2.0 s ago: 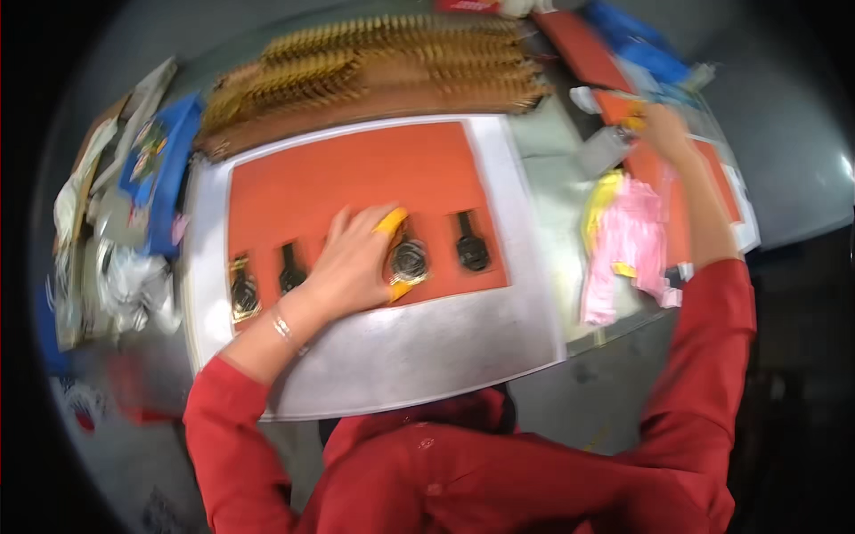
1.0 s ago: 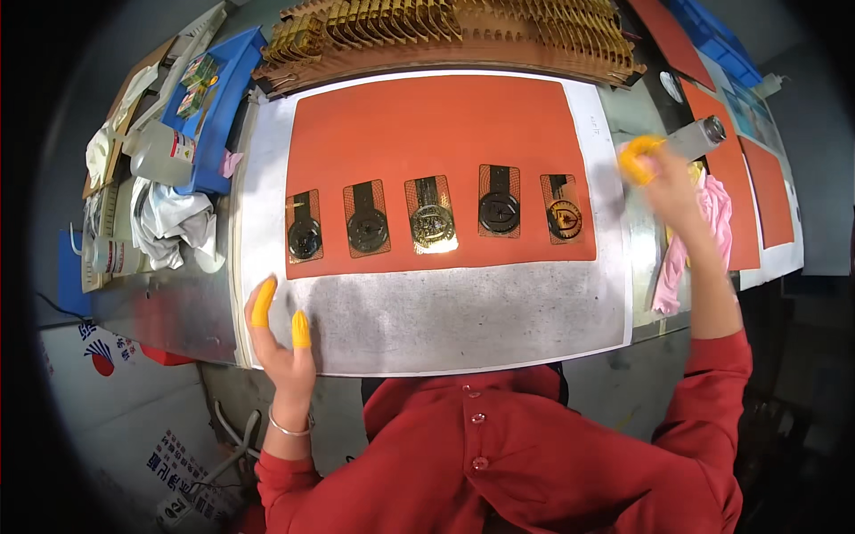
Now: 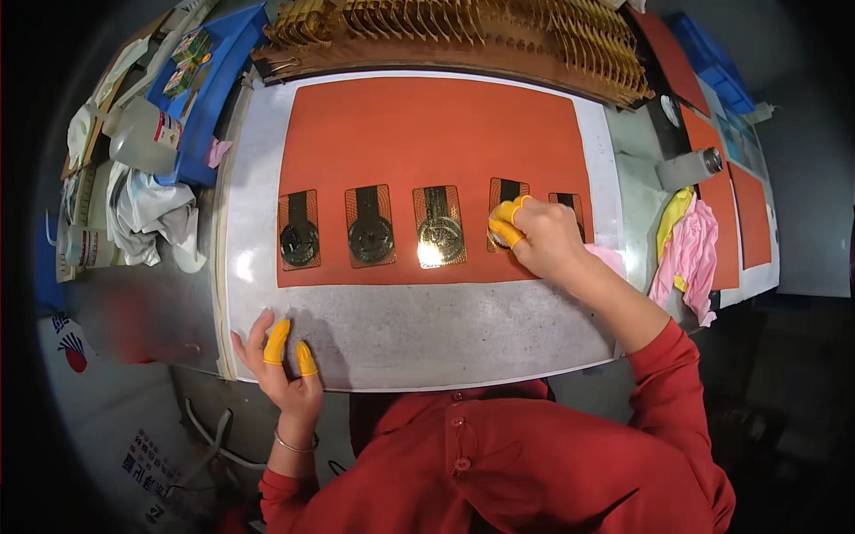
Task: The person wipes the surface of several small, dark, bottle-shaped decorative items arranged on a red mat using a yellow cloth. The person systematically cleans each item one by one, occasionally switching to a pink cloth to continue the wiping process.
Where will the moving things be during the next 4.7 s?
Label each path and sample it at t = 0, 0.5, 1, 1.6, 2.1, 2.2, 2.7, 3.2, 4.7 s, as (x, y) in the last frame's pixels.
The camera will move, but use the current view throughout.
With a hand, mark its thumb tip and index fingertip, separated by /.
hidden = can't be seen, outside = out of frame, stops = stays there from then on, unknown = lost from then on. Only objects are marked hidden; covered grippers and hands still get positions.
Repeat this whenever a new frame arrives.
small pink wiping cloth: (500, 235) (500, 231) (501, 223) (518, 198) (509, 216) (515, 195) (522, 219) (507, 237) (522, 194)
right hand: (501, 224)/(503, 216) (496, 226)/(497, 217) (502, 226)/(503, 217) (513, 213)/(512, 205) (512, 209)/(512, 202) (514, 209)/(514, 202) (519, 239)/(522, 233) (513, 243)/(513, 236) (522, 191)/(523, 184)

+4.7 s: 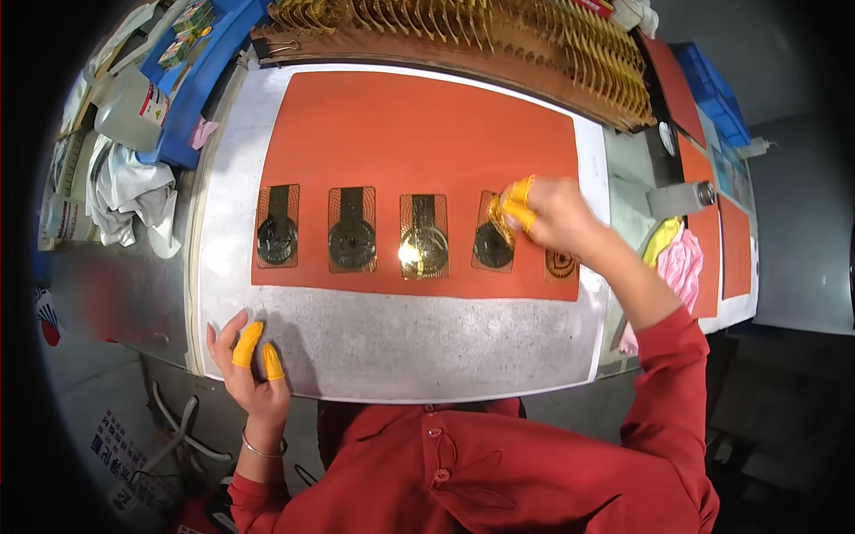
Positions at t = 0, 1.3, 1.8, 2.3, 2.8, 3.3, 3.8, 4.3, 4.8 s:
small pink wiping cloth: (510, 210) (615, 212) (581, 206) (548, 200) (518, 196) (516, 223) (521, 228) (513, 197) (547, 254)
left hand: (265, 349)/(256, 329) (271, 353)/(264, 332) (344, 363)/(345, 342) (349, 367)/(351, 350) (359, 377)/(361, 356) (358, 373)/(357, 353) (356, 372)/(357, 352) (360, 374)/(361, 356) (362, 380)/(364, 362)
right hand: (511, 207)/(512, 198) (602, 203)/(605, 207) (713, 197)/(717, 193) (698, 185)/(702, 180) (507, 196)/(513, 193) (513, 225)/(514, 220) (516, 235)/(516, 224) (507, 205)/(506, 201) (542, 265)/(544, 256)

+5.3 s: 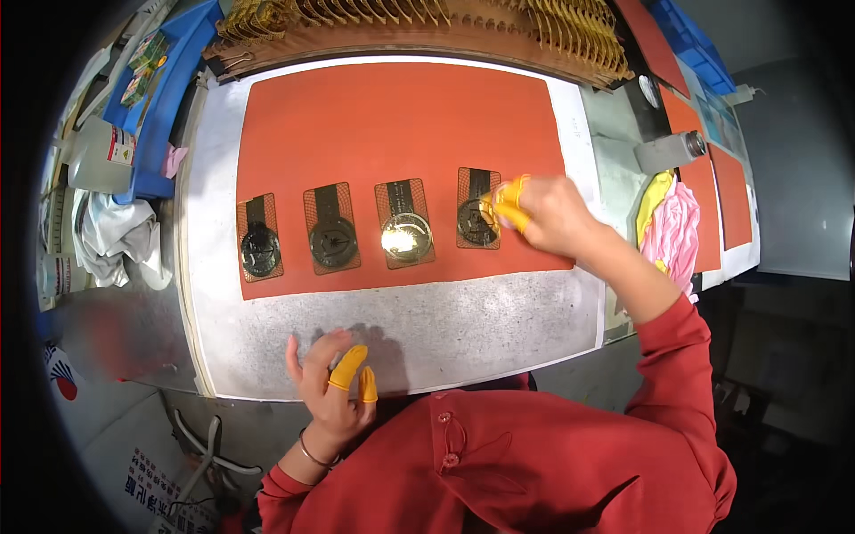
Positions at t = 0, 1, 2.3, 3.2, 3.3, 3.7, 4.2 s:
small pink wiping cloth: (505, 210) (483, 251) (510, 216) (432, 253) (420, 243) (420, 279) (336, 182)
left hand: (360, 369)/(357, 351) (365, 367)/(364, 351) (360, 363)/(361, 348) (365, 361)/(365, 345) (366, 362)/(364, 346) (370, 364)/(369, 350) (375, 365)/(375, 353)
right hand: (500, 225)/(505, 218) (481, 267)/(481, 260) (404, 259)/(403, 250) (439, 259)/(439, 251) (423, 242)/(424, 233) (427, 275)/(423, 270) (329, 193)/(338, 183)

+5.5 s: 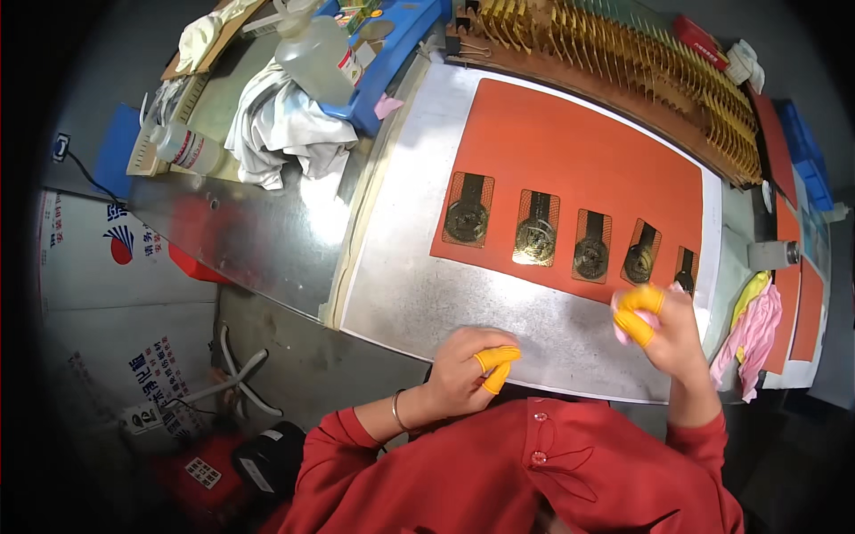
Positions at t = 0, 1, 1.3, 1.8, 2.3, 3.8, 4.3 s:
small pink wiping cloth: (631, 320) (653, 393) (652, 388) (652, 388) (653, 388) (634, 226) (555, 210)
left hand: (505, 363)/(514, 357) (572, 186)/(541, 169) (599, 194)/(555, 166) (624, 187)/(588, 174) (602, 162)/(567, 168) (465, 281)/(467, 242) (450, 332)/(450, 308)
right hand: (619, 318)/(621, 316) (645, 377)/(646, 378) (644, 372)/(645, 373) (642, 374)/(643, 374) (643, 375)/(643, 375) (636, 220)/(635, 215) (548, 208)/(553, 203)

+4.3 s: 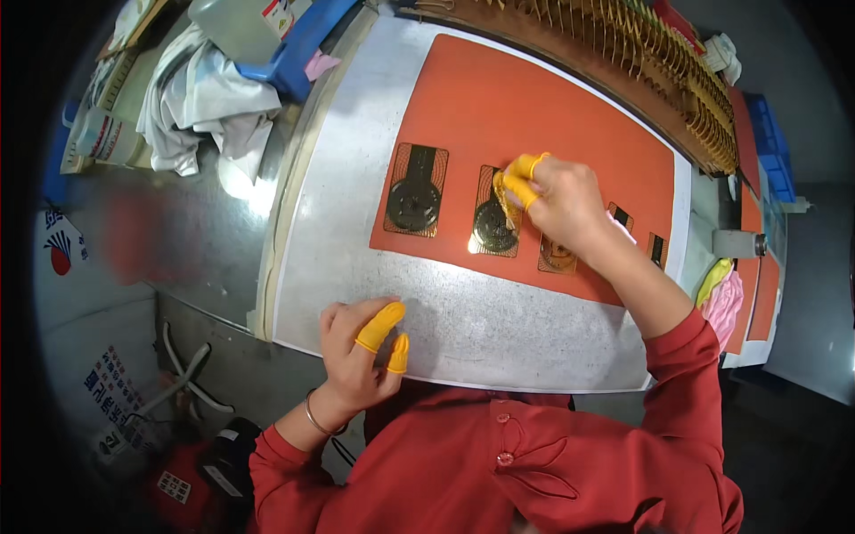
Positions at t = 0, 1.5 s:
small pink wiping cloth: (516, 188) (446, 144)
right hand: (508, 185)/(513, 179) (441, 138)/(446, 133)

